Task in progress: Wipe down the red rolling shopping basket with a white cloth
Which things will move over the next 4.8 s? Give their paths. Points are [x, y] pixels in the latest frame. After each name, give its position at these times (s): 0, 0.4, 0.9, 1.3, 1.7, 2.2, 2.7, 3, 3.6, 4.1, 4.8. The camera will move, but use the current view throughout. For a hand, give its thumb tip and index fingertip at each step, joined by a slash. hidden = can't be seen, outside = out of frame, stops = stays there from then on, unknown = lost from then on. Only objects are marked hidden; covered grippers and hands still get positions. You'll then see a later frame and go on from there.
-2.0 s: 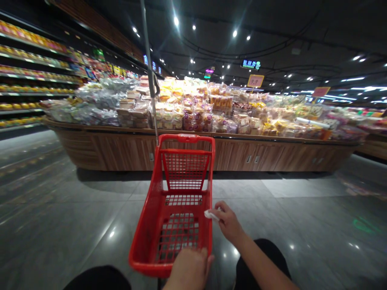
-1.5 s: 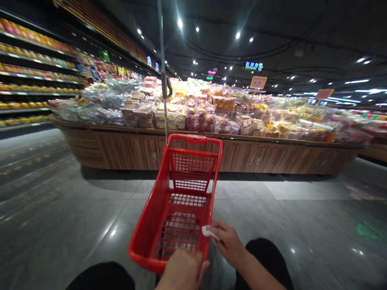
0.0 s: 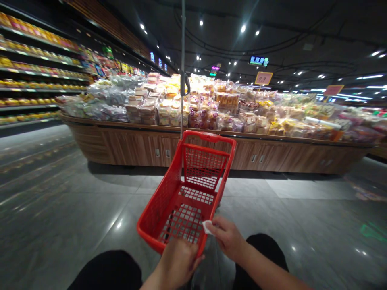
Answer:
red rolling shopping basket: [189, 193] [188, 195] [186, 197] [186, 196] [186, 196] [187, 195] [185, 196] [184, 197] [182, 199] stops
white cloth: [207, 227] [210, 209] [211, 204] [208, 207] [217, 191] [221, 186] [215, 192] [224, 182] [214, 192] [212, 195] [226, 181]
left hand: [200, 255]/[193, 258] [193, 258]/[186, 264] [187, 271]/[174, 267] [199, 225]/[199, 217] [196, 224]/[196, 220] [192, 224]/[194, 225] [186, 225]/[188, 226] [181, 225]/[180, 231] [177, 226]/[177, 231] [169, 225]/[170, 230] [193, 202]/[190, 209]
right hand: [215, 228]/[205, 220] [215, 211]/[206, 207] [218, 205]/[209, 201] [211, 211]/[203, 206] [219, 197]/[212, 192] [223, 192]/[216, 188] [220, 197]/[212, 190] [226, 189]/[219, 182] [221, 197]/[212, 188] [218, 198]/[210, 190] [229, 187]/[222, 181]

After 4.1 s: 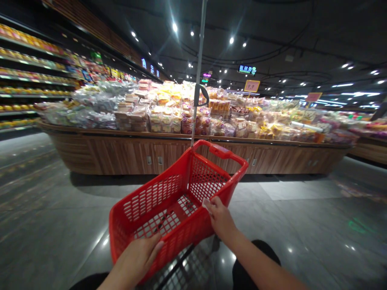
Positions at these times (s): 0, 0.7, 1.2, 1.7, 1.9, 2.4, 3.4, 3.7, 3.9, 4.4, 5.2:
red rolling shopping basket: [172, 214] [172, 211] [169, 212] [168, 213] [166, 213] [165, 209] [164, 209] [166, 206] stops
white cloth: [206, 204] [220, 188] [227, 184] [225, 189] [234, 182] [242, 178] [237, 186] [222, 193] [209, 199] [225, 192] [243, 188]
left hand: [161, 241]/[162, 246] [187, 214]/[184, 221] [184, 216]/[182, 223] [180, 216]/[178, 221] [179, 216]/[177, 222] [174, 217]/[172, 223] [169, 216]/[166, 222] [200, 204]/[198, 202] [204, 201]/[201, 206] [203, 202]/[198, 208] [193, 205]/[189, 210]
right hand: [212, 207]/[204, 200] [223, 195]/[216, 189] [231, 187]/[226, 184] [232, 193]/[225, 185] [239, 188]/[231, 181] [246, 185]/[238, 179] [243, 192]/[234, 182] [226, 200]/[219, 190] [214, 203]/[208, 195] [233, 196]/[224, 187] [251, 193]/[239, 184]

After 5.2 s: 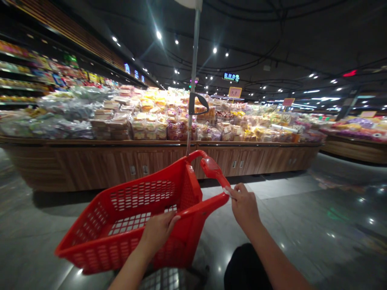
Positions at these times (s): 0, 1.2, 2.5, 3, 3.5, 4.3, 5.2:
white cloth: [227, 192] [228, 197] [218, 195] [219, 194] [224, 194] [217, 184] [222, 198]
left hand: [177, 215]/[175, 221] [194, 213]/[192, 205] [197, 209]/[197, 203] [196, 210]/[196, 204] [193, 213]/[193, 207] [191, 214]/[191, 208] [185, 217]/[186, 210]
right hand: [234, 197]/[223, 188] [230, 205]/[225, 198] [225, 194]/[213, 193] [220, 195]/[214, 202] [227, 188]/[218, 196] [218, 184]/[212, 189] [230, 210]/[221, 199]

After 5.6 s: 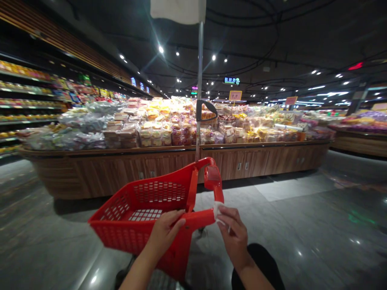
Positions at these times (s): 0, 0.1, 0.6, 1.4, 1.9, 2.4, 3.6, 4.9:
white cloth: [218, 212] [222, 202] [217, 200] [213, 198] [203, 193] hidden [206, 192] [196, 198]
left hand: [183, 220]/[186, 212] [182, 220]/[185, 212] [187, 228]/[187, 210] [211, 228]/[205, 230] [211, 231]/[204, 234] [208, 235]/[201, 237] [194, 245]/[189, 240] [194, 244]/[188, 239]
right hand: [222, 221]/[219, 217] [225, 210]/[222, 208] [223, 208]/[218, 201] [218, 200]/[208, 202] [205, 197]/[208, 204] unknown

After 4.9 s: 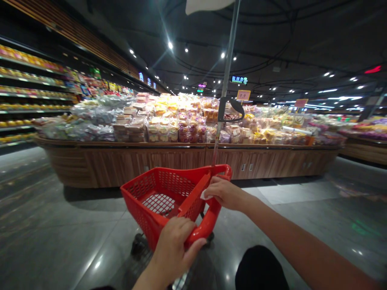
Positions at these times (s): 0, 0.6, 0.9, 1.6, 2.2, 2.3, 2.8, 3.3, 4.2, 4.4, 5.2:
red rolling shopping basket: [174, 205] [174, 206] [175, 203] [178, 201] [177, 203] [177, 203] [178, 201] [177, 200] stops
white cloth: [206, 195] [223, 187] [224, 186] [217, 193] [206, 194] [196, 201] [205, 198] [219, 190] [208, 201] [222, 197] [197, 208]
left hand: [203, 239]/[197, 234] [200, 240]/[196, 233] [188, 243]/[188, 232] [189, 236]/[185, 217] [190, 226]/[185, 210] [189, 225]/[185, 208] [186, 224]/[183, 208] [182, 220]/[180, 208] [179, 217]/[176, 203] stops
right hand: [210, 196]/[205, 204] [230, 195]/[219, 190] [229, 196]/[221, 190] [222, 202]/[213, 194] [213, 203]/[201, 201] [206, 208]/[194, 206] [213, 203]/[201, 200] [217, 188]/[215, 191] [216, 213]/[207, 204] [223, 207]/[218, 197] [204, 219]/[194, 211]

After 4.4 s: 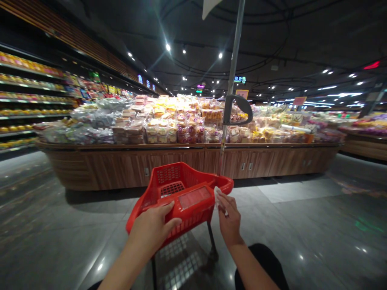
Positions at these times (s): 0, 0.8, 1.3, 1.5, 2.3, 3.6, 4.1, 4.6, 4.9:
white cloth: [218, 196] [192, 207] [213, 190] [211, 185] [224, 187] [227, 189] [222, 195] [207, 202] [222, 194]
left hand: [175, 217]/[172, 203] [174, 216]/[171, 202] [173, 217]/[169, 204] [174, 217]/[170, 203] [170, 220]/[168, 205] [161, 217]/[161, 201] [171, 220]/[170, 198] [199, 211]/[207, 198] [198, 214]/[202, 202]
right hand: [219, 206]/[214, 197] [199, 218]/[189, 210] [217, 195]/[208, 191] [213, 185]/[206, 182] [228, 188]/[222, 182] [228, 191]/[225, 183] [232, 203]/[219, 190] [218, 211]/[204, 195] [232, 203]/[218, 194]

